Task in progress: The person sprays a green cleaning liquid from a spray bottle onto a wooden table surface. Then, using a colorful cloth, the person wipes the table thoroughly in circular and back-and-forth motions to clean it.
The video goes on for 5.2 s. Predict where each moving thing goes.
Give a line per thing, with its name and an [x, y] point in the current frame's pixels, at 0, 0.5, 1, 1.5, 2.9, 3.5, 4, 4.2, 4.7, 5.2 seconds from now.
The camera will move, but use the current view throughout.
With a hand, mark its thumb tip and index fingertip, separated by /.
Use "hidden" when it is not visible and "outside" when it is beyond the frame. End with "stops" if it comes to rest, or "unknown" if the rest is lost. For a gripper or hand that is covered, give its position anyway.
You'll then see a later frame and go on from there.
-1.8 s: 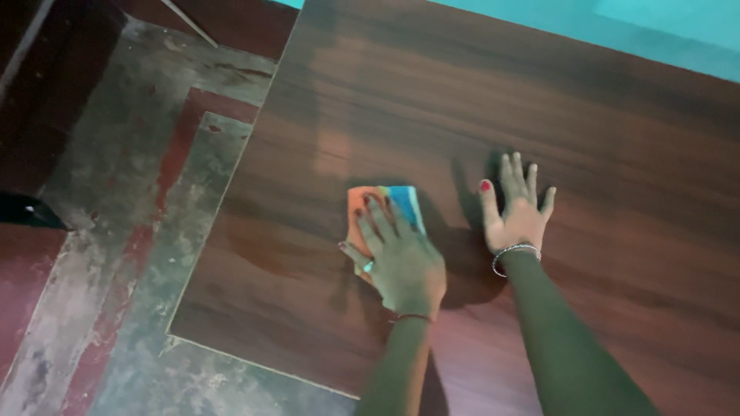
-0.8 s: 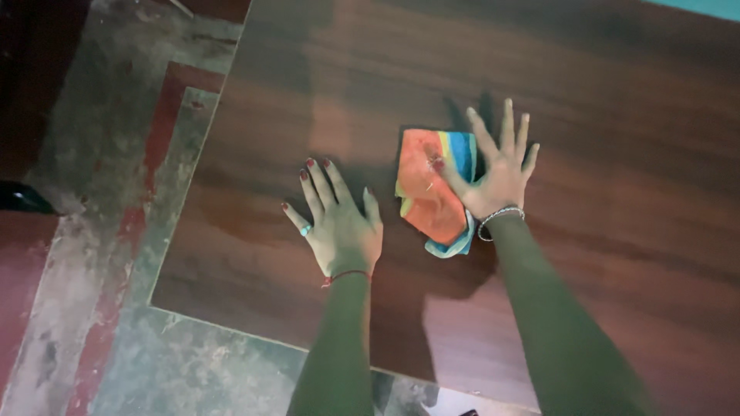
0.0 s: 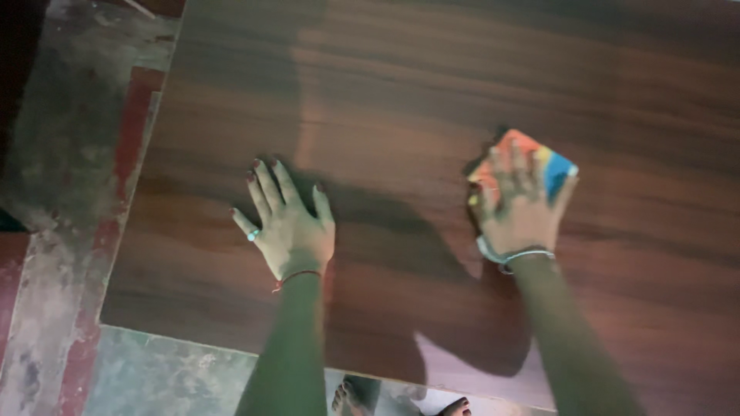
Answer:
orange, yellow and blue striped cloth: [520, 185] [540, 166] [414, 202] [556, 186] [549, 122] [710, 119] outside [722, 201] [613, 205] outside
left hand: [314, 189]/[270, 161] [324, 189]/[281, 163] [314, 186]/[273, 160] [288, 161]/[245, 133] [536, 163]/[514, 124] [531, 153]/[508, 119] [547, 158]/[520, 121] [548, 157]/[522, 118] [547, 163]/[524, 123] [557, 159]/[532, 120]
right hand: [486, 184]/[497, 147] [511, 162]/[540, 123] [386, 226]/[395, 177] [525, 192]/[549, 147] [528, 134]/[536, 92] [684, 106]/[721, 76] [736, 176]/outside [689, 188]/outside [590, 212]/[619, 167] [719, 230]/outside

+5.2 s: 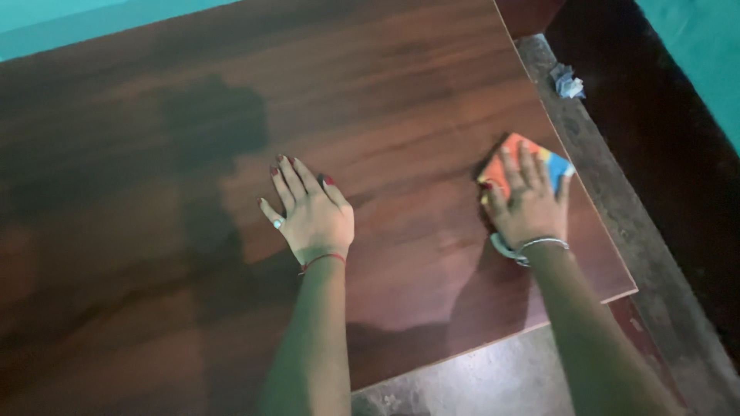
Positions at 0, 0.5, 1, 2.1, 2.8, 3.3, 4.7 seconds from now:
orange, yellow and blue striped cloth: [524, 183] [559, 197] [433, 219] [393, 199] [299, 144] [180, 197] [300, 241]
left hand: [326, 184]/[291, 161] [333, 181]/[299, 158] [329, 181]/[295, 158] [168, 267]/[120, 241] [177, 253]/[130, 226] [175, 259]/[144, 224] [168, 267]/[139, 237]
right hand: [491, 187]/[508, 146] [520, 190]/[553, 155] [398, 228]/[419, 184] [362, 198]/[380, 163] [278, 154]/[275, 117] [156, 221]/[144, 180] [268, 253]/[283, 209]

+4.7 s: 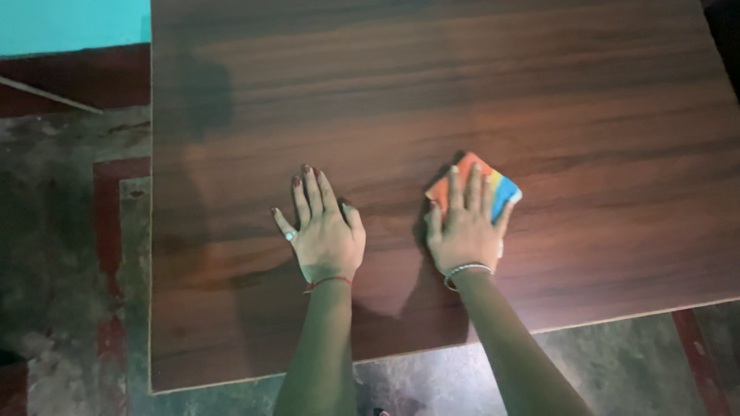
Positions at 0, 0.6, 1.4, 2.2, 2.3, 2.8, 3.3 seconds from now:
orange, yellow and blue striped cloth: [472, 200] [392, 229] [377, 248] [282, 204] [253, 201] [184, 236] [186, 303]
left hand: [342, 206]/[316, 172] [339, 215]/[322, 179] [183, 299]/[131, 283] [178, 330]/[145, 319] [180, 330]/[151, 319] [165, 320]/[123, 297] [150, 336]/[104, 321]
right hand: [434, 208]/[458, 166] [356, 254]/[362, 204] [344, 259]/[372, 210] [251, 213]/[272, 170] [225, 213]/[238, 170] [171, 260]/[162, 221] [181, 333]/[165, 294]

